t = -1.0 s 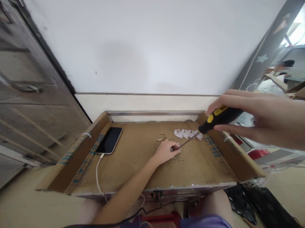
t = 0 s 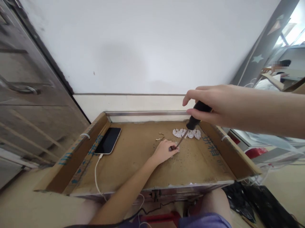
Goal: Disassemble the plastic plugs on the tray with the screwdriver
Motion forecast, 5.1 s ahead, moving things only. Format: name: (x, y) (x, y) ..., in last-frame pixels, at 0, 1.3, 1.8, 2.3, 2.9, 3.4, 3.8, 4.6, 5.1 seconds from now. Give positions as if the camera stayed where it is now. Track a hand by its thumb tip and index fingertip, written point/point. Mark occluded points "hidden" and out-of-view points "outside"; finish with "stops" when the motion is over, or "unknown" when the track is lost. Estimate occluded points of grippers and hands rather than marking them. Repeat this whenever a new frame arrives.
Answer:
black and yellow screwdriver: (192, 124) (191, 125) (195, 126) (195, 127) (194, 127) (200, 124) (195, 117) (184, 143) (184, 143)
left hand: (179, 151)/(178, 150) (178, 151)/(178, 150) (178, 151)/(178, 151) (178, 151)/(178, 151) (178, 151)/(178, 150) (176, 146)/(177, 145) (154, 133)/(155, 132) (146, 135)/(148, 134) (152, 138)/(153, 138)
right hand: (188, 111)/(184, 107) (191, 119)/(184, 109) (199, 120)/(190, 111) unknown

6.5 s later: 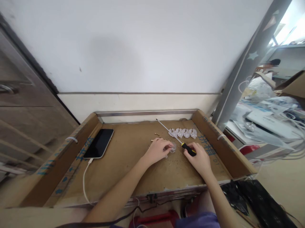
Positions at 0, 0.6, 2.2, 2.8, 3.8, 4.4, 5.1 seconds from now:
black and yellow screwdriver: (181, 143) (181, 143) (217, 128) (205, 130) (209, 127) (205, 129) (189, 119)
right hand: (186, 150)/(188, 149) (186, 150)/(188, 149) (245, 93)/(255, 99) (217, 100)/(229, 105) (227, 95)/(241, 100) (217, 98)/(229, 101) (190, 101)/(185, 88)

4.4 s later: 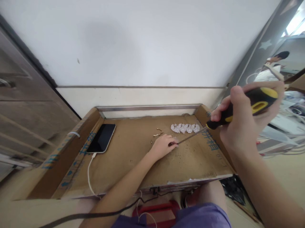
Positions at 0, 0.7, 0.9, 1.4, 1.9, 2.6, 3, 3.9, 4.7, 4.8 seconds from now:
black and yellow screwdriver: (214, 124) (197, 113) (199, 115) (197, 111) (202, 110) (202, 108) (203, 105) (199, 113) (198, 112) (194, 113)
right hand: (232, 90)/(244, 92) (201, 93)/(195, 79) (192, 91)/(200, 84) (192, 89)/(203, 87) (205, 81)/(214, 84) (196, 79)/(210, 84) (205, 69)/(213, 80) (197, 100)/(203, 82) (194, 98)/(196, 83) (194, 102)/(192, 82)

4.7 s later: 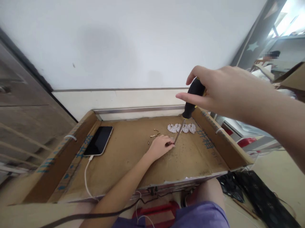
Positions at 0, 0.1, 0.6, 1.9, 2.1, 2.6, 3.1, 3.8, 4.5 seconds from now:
black and yellow screwdriver: (188, 112) (185, 113) (187, 111) (194, 113) (194, 112) (193, 112) (194, 114) (196, 114) (201, 117)
right hand: (183, 99)/(186, 85) (184, 103)/(181, 84) (180, 95)/(180, 82) (188, 96)/(190, 93) (185, 91)/(198, 95) (186, 78)/(197, 90) (203, 71)/(201, 87) (210, 72)/(211, 89) (222, 72)/(223, 91)

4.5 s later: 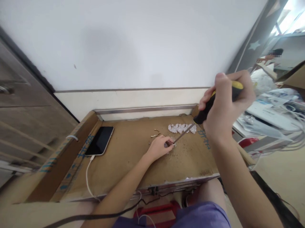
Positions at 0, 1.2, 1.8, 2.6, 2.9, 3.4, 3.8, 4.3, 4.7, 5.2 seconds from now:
black and yellow screwdriver: (201, 117) (184, 113) (182, 114) (183, 111) (183, 115) (188, 114) (187, 115) (187, 114) (188, 113) (184, 114)
left hand: (172, 146)/(173, 145) (173, 146)/(172, 146) (174, 146)/(172, 147) (172, 145)/(172, 147) (173, 145)/(172, 147) (172, 146)/(172, 147) (172, 146)/(173, 147) (173, 145)/(172, 147) (174, 145)/(173, 146) (163, 135)/(162, 132)
right hand: (222, 72)/(223, 91) (194, 72)/(183, 79) (170, 98)/(176, 89) (174, 93)/(180, 86) (181, 103)/(176, 89) (183, 97)/(189, 84) (185, 110)/(182, 88) (187, 104)/(185, 91) (184, 99)/(187, 89) (182, 103)/(175, 86)

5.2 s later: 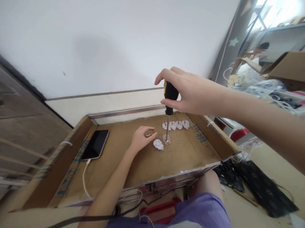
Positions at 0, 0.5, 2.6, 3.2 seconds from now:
black and yellow screwdriver: (169, 111) (176, 111) (209, 136) (184, 137)
clear round plastic plug piece: (166, 139) (167, 140) (149, 125) (153, 127)
left hand: (156, 133)/(156, 130) (169, 142)/(165, 144) (150, 128)/(151, 127) (153, 132)/(153, 125)
right hand: (165, 101)/(158, 86) (168, 96)/(178, 90) (221, 147)/(240, 138) (159, 133)/(161, 127)

